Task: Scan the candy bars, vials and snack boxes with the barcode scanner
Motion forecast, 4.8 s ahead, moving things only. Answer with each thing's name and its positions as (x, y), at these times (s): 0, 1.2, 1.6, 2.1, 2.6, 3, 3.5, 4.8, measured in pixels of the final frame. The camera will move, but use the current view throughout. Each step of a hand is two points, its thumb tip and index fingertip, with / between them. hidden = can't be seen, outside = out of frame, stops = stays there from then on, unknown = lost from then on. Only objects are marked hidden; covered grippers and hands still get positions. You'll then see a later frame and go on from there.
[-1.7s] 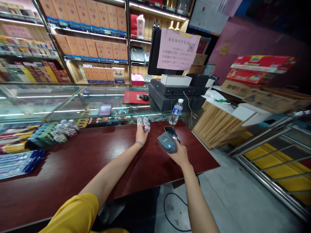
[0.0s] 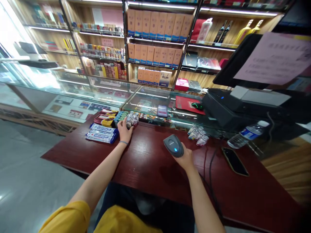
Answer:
gray barcode scanner: (173, 146) (165, 153) (164, 154) (175, 149) (217, 161) (236, 173) (237, 175) (177, 146)
small clear vial: (128, 123) (141, 130) (140, 129) (146, 130) (181, 133) (195, 134) (195, 134) hidden
left hand: (132, 127)/(127, 119) (139, 129)/(140, 124) (139, 128)/(139, 124) (149, 131)/(145, 126) (185, 138)/(180, 131) (198, 143)/(194, 136) (198, 142)/(194, 135) (137, 126)/(133, 116)
right hand: (173, 152)/(175, 144) (168, 160)/(167, 147) (168, 161)/(166, 151) (176, 156)/(177, 148) (215, 169)/(219, 160) (233, 180)/(239, 172) (235, 182)/(240, 174) (177, 152)/(178, 144)

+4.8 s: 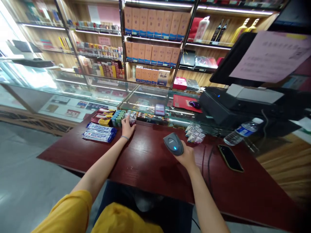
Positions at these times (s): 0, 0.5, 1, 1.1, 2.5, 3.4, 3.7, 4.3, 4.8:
gray barcode scanner: (173, 144) (171, 146) (171, 147) (170, 148) (194, 150) (233, 169) (231, 168) (212, 160) (180, 145)
small clear vial: (131, 120) (132, 119) (144, 124) (145, 128) (166, 130) (203, 142) stops
left hand: (135, 125)/(130, 115) (135, 122)/(131, 116) (143, 125)/(139, 116) (144, 127)/(143, 121) (170, 134)/(165, 127) (207, 146)/(203, 140) (208, 148)/(203, 139) (174, 132)/(169, 126) (134, 123)/(129, 118)
right hand: (174, 150)/(175, 142) (171, 152)/(172, 144) (173, 152)/(174, 144) (171, 154)/(173, 145) (194, 158)/(196, 149) (231, 176)/(236, 167) (229, 175)/(234, 166) (212, 166)/(214, 156) (180, 151)/(182, 143)

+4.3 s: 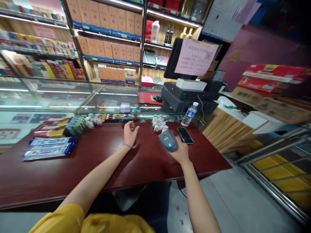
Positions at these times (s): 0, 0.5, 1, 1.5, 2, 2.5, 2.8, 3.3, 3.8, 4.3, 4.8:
gray barcode scanner: (168, 140) (143, 136) (140, 138) (139, 140) (140, 140) (133, 147) (133, 147) (142, 139) (165, 141) (178, 144) (177, 145)
small clear vial: hidden hidden hidden (89, 123) (109, 125) (110, 131) (109, 130) (117, 129) (144, 127) (157, 128) (159, 129)
left hand: (138, 126)/(133, 122) (97, 127)/(90, 122) (95, 126)/(88, 116) (94, 124)/(92, 118) (105, 123)/(100, 119) (108, 126)/(108, 124) (107, 126)/(107, 123) (115, 125)/(115, 122) (146, 125)/(143, 120) (160, 131)/(158, 125) (161, 132)/(157, 126)
right hand: (168, 146)/(169, 137) (144, 141)/(145, 134) (141, 142)/(141, 136) (140, 144)/(140, 138) (141, 144)/(140, 138) (138, 151)/(133, 143) (139, 151)/(134, 142) (144, 144)/(143, 137) (166, 147)/(166, 138) (179, 150)/(180, 141) (178, 151)/(179, 144)

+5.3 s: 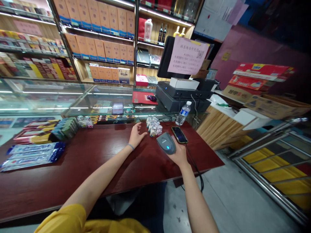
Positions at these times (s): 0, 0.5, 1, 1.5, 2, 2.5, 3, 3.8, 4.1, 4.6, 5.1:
gray barcode scanner: (166, 143) (143, 141) (133, 141) (131, 143) (132, 143) (127, 149) (128, 149) (166, 144) (179, 147) stops
small clear vial: hidden hidden (88, 123) (88, 122) (98, 124) (103, 131) (102, 130) (146, 130) (159, 134) stops
left hand: (146, 133)/(141, 124) (102, 130)/(96, 124) (93, 127)/(85, 119) (93, 125)/(86, 119) (100, 127)/(94, 119) (100, 131)/(102, 127) (101, 131)/(103, 127) (150, 133)/(144, 126) (163, 139)/(158, 132) (164, 140)/(160, 134) (162, 139)/(159, 135)
right hand: (167, 148)/(167, 140) (144, 145)/(144, 139) (135, 145)/(133, 139) (135, 146)/(131, 140) (136, 147)/(134, 139) (132, 153)/(128, 144) (133, 153)/(130, 143) (167, 149)/(167, 141) (179, 153)/(181, 146) stops

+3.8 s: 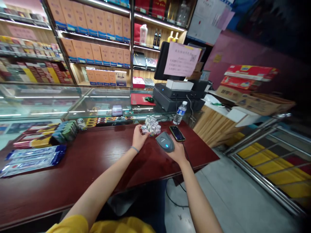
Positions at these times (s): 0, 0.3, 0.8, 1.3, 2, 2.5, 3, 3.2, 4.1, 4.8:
gray barcode scanner: (165, 142) (178, 145) (179, 146) (178, 146) (155, 142) (133, 142) (133, 143) (132, 144) (130, 147) (129, 150)
small clear vial: (145, 130) (158, 133) stops
small clear vial: (82, 124) (82, 124) (82, 124) (82, 124) (82, 124) (82, 124) (82, 124) (82, 123) (104, 131) (104, 132)
left hand: (150, 133)/(143, 126) (162, 138)/(157, 131) (163, 139)/(159, 133) (161, 138)/(158, 134) (114, 134)/(110, 129) (88, 137)/(81, 133) (94, 126)/(80, 118) (91, 127)/(81, 119) (103, 132)/(103, 127) (104, 133)/(105, 128)
right hand: (166, 147)/(166, 139) (178, 150)/(179, 143) (180, 151)/(180, 143) (179, 151)/(180, 144) (156, 147)/(156, 139) (134, 146)/(133, 141) (135, 146)/(133, 141) (135, 147)/(132, 141) (134, 150)/(131, 142) (133, 153)/(130, 144)

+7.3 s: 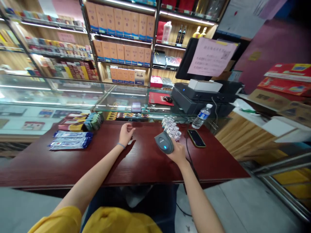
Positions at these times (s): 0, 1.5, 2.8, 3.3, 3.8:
gray barcode scanner: (164, 142) (146, 138) (147, 140) (171, 138) (177, 141)
small green snack box: (87, 126) (96, 120) (126, 126) (154, 119) (160, 119)
left hand: (135, 129)/(132, 125) (103, 120)/(99, 118) (126, 125)/(126, 122) (154, 121)/(153, 116) (160, 120)/(159, 117)
right hand: (166, 147)/(166, 138) (147, 142)/(147, 136) (150, 145)/(148, 138) (172, 144)/(172, 134) (178, 146)/(178, 137)

